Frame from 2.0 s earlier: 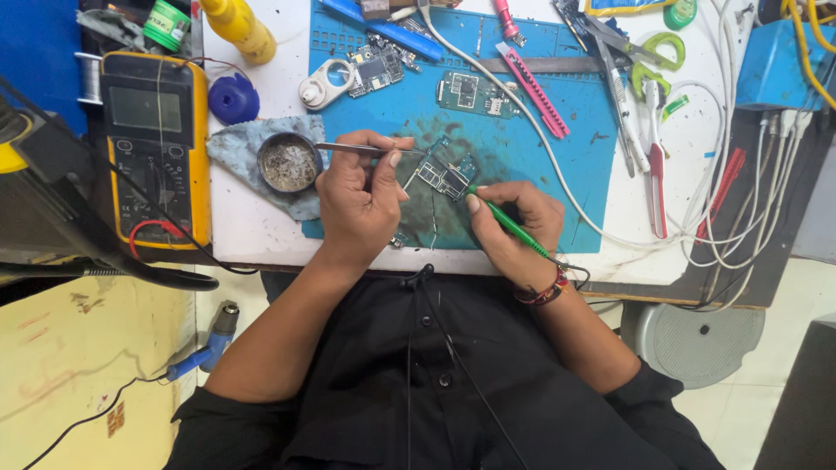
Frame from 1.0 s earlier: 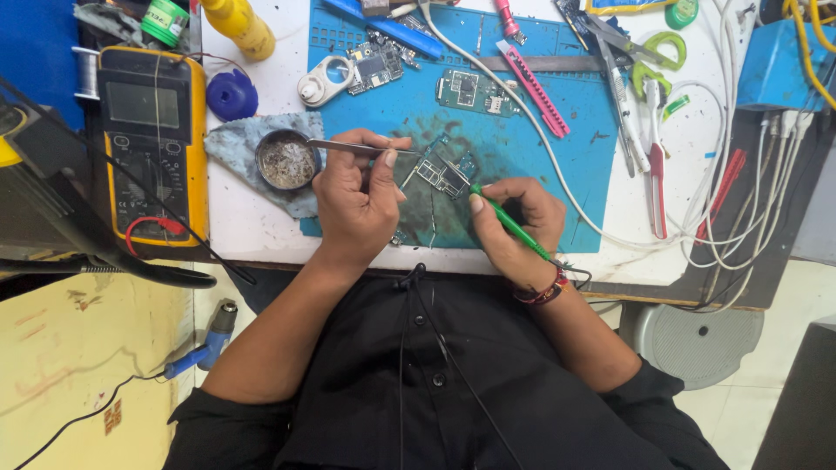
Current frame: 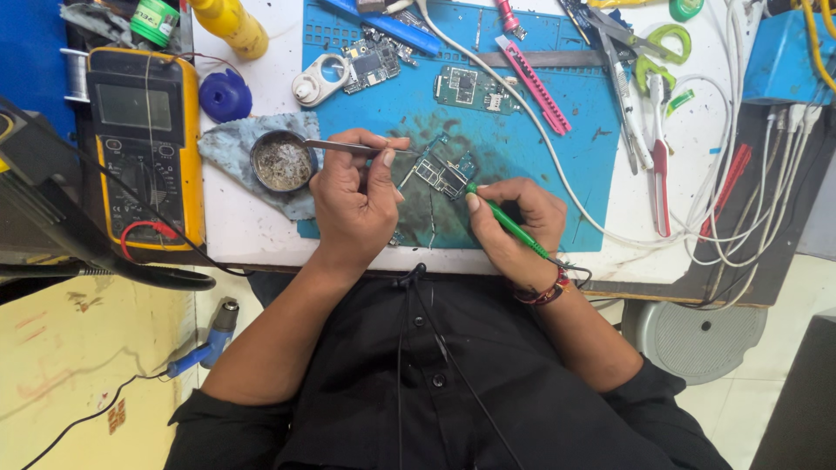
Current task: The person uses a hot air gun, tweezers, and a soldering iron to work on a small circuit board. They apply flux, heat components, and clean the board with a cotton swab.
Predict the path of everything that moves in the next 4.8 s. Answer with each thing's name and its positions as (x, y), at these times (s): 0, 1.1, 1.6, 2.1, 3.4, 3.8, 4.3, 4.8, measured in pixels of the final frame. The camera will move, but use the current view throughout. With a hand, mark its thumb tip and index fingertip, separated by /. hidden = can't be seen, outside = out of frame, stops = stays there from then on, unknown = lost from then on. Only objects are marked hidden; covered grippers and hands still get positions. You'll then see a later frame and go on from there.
green soldering iron: (503, 219) (504, 220) (506, 220) (528, 219) outside hidden hidden hidden
metal tweezers: (358, 149) (360, 149) (361, 149) (358, 149) (363, 155) (362, 152) (446, 186) (522, 217)
left hand: (391, 151)/(380, 144) (392, 152)/(381, 142) (393, 153)/(383, 142) (391, 155)/(381, 142) (398, 153)/(386, 138) (396, 153)/(384, 133) (454, 219)/(452, 204) (409, 230)/(387, 185)
right hand: (476, 197)/(484, 194) (478, 198)/(486, 193) (481, 198)/(489, 195) (509, 194)/(519, 190) outside outside (453, 219)/(463, 171) (484, 206)/(500, 182)

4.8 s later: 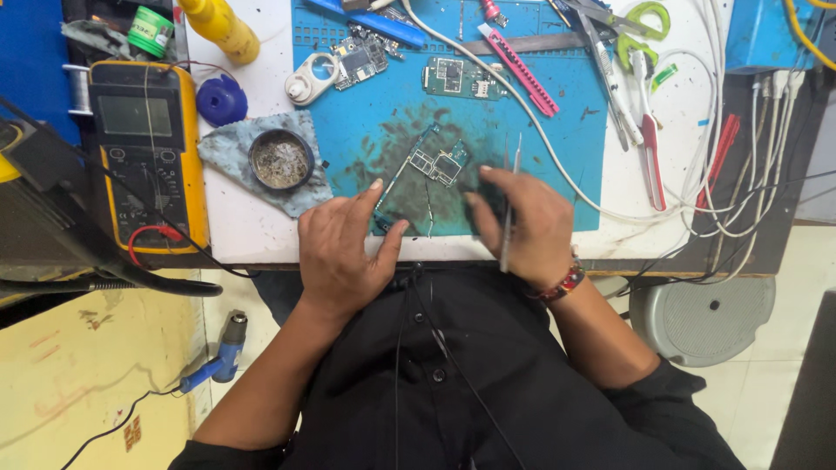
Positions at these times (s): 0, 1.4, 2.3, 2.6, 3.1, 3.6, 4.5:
metal tweezers: (511, 205) (502, 212) (441, 180) (416, 193) (481, 218) (472, 217) (494, 196)
narrow-necked circuit board: (428, 163) (404, 158) (404, 158) (418, 155) (434, 153) (426, 152) (425, 148)
black and yellow hot air gun: (33, 196) (29, 191) (425, 165) (400, 183) (283, 198) (297, 179) (314, 122)
left hand: (402, 225)/(377, 180) (89, 231)/(60, 233) (444, 344)/(425, 332) (385, 256)/(341, 180) (261, 225)/(236, 198) (312, 138)/(304, 165) (321, 73)/(324, 107)
right hand: (474, 197)/(487, 172) (466, 200)/(477, 184) (424, 183)/(421, 159) (384, 200)/(397, 181) (445, 216)/(464, 201) (463, 213)/(457, 205) (466, 192)/(475, 173)

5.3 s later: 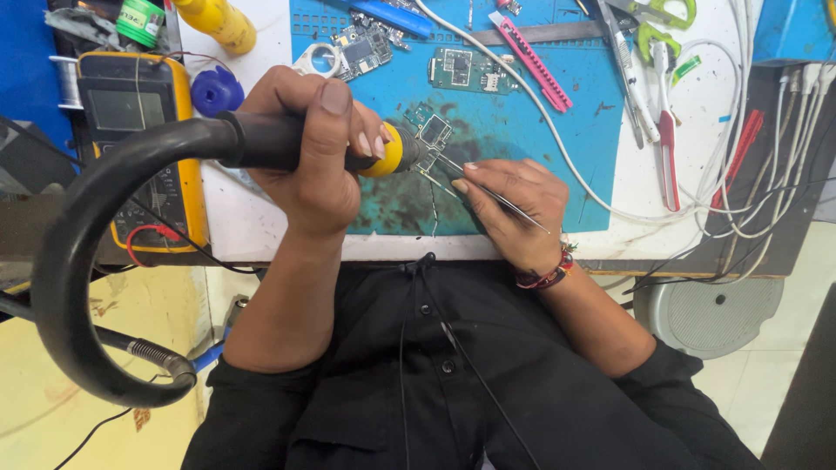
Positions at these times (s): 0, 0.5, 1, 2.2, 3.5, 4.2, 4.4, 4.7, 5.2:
metal tweezers: (492, 195) (491, 192) (492, 191) (508, 179) (497, 187) stops
right hand: (461, 187)/(468, 173) (462, 186)/(469, 168) (462, 186)/(470, 170) (479, 174)/(494, 154) (476, 181)/(483, 174) (470, 182)/(478, 173) stops

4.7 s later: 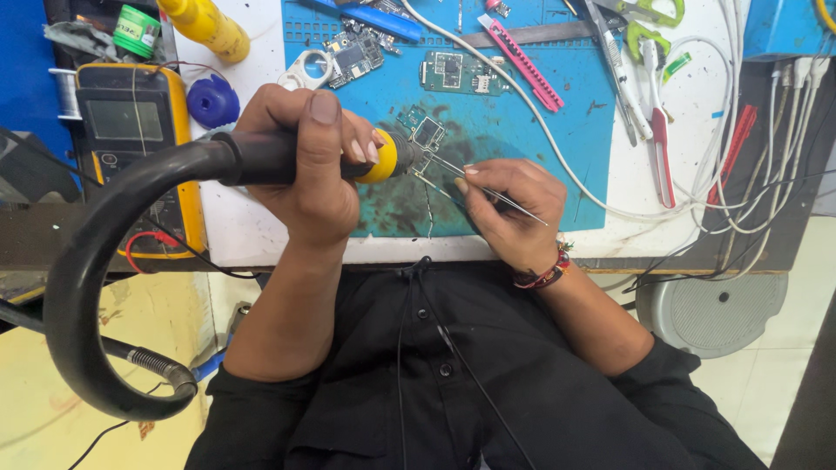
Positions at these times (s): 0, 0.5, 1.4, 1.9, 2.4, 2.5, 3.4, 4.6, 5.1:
metal tweezers: (487, 188) (487, 188) (518, 173) (512, 177) (512, 175) (511, 176) (494, 200) (466, 222) (460, 221)
black and yellow hot air gun: (324, 157) (324, 157) (280, 232) (90, 208) (3, 197) (14, 197) (42, 230) stops
round flux tin: hidden hidden (281, 157) (281, 157) (281, 157) (281, 157) (379, 173) (396, 172) (398, 176)
left hand: (320, 101)/(326, 132) (322, 101)/(326, 134) (178, 229)/(244, 219) outside outside/(76, 221) (11, 249)/(87, 219) (400, 198)/(348, 146) (408, 200)/(367, 147) (415, 202)/(367, 150)
right hand: (463, 185)/(471, 177) (463, 185)/(470, 176) (494, 167)/(506, 158) (488, 173)/(501, 163) (487, 172)/(499, 161) (485, 172)/(498, 161) (468, 197)/(479, 185) (440, 215)/(445, 209) (437, 219)/(442, 208)

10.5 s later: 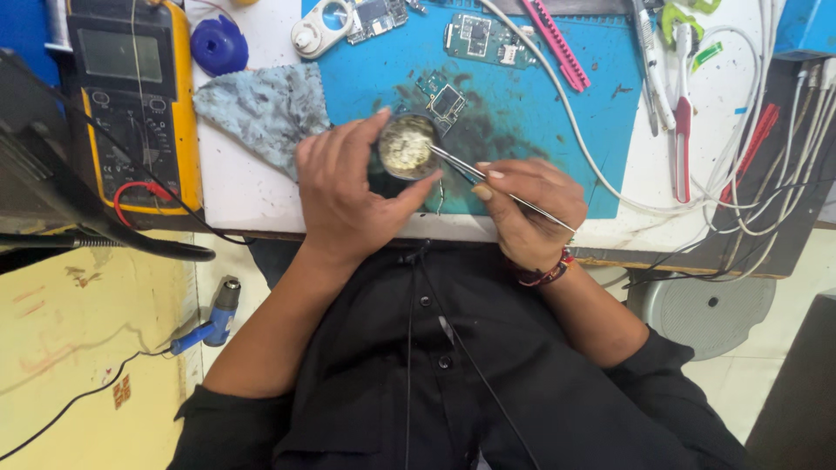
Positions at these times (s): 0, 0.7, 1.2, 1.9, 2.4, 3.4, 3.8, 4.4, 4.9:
metal tweezers: (503, 191) (503, 175) (498, 174) (499, 172) (498, 173) (499, 172) (500, 172) (501, 172) (509, 175)
round flux tin: (408, 148) (299, 99) stops
left hand: (435, 176)/(381, 111) (429, 168)/(415, 141) (436, 163)/(429, 147) (437, 164)/(430, 148) unknown
right hand: (478, 188)/(491, 175) (489, 175)/(498, 154) (486, 173)/(487, 159) (487, 172)/(488, 157) (488, 173)/(489, 157) (488, 173)/(489, 157) (487, 172)/(488, 156) (487, 170)/(490, 156) (492, 171)/(497, 159)

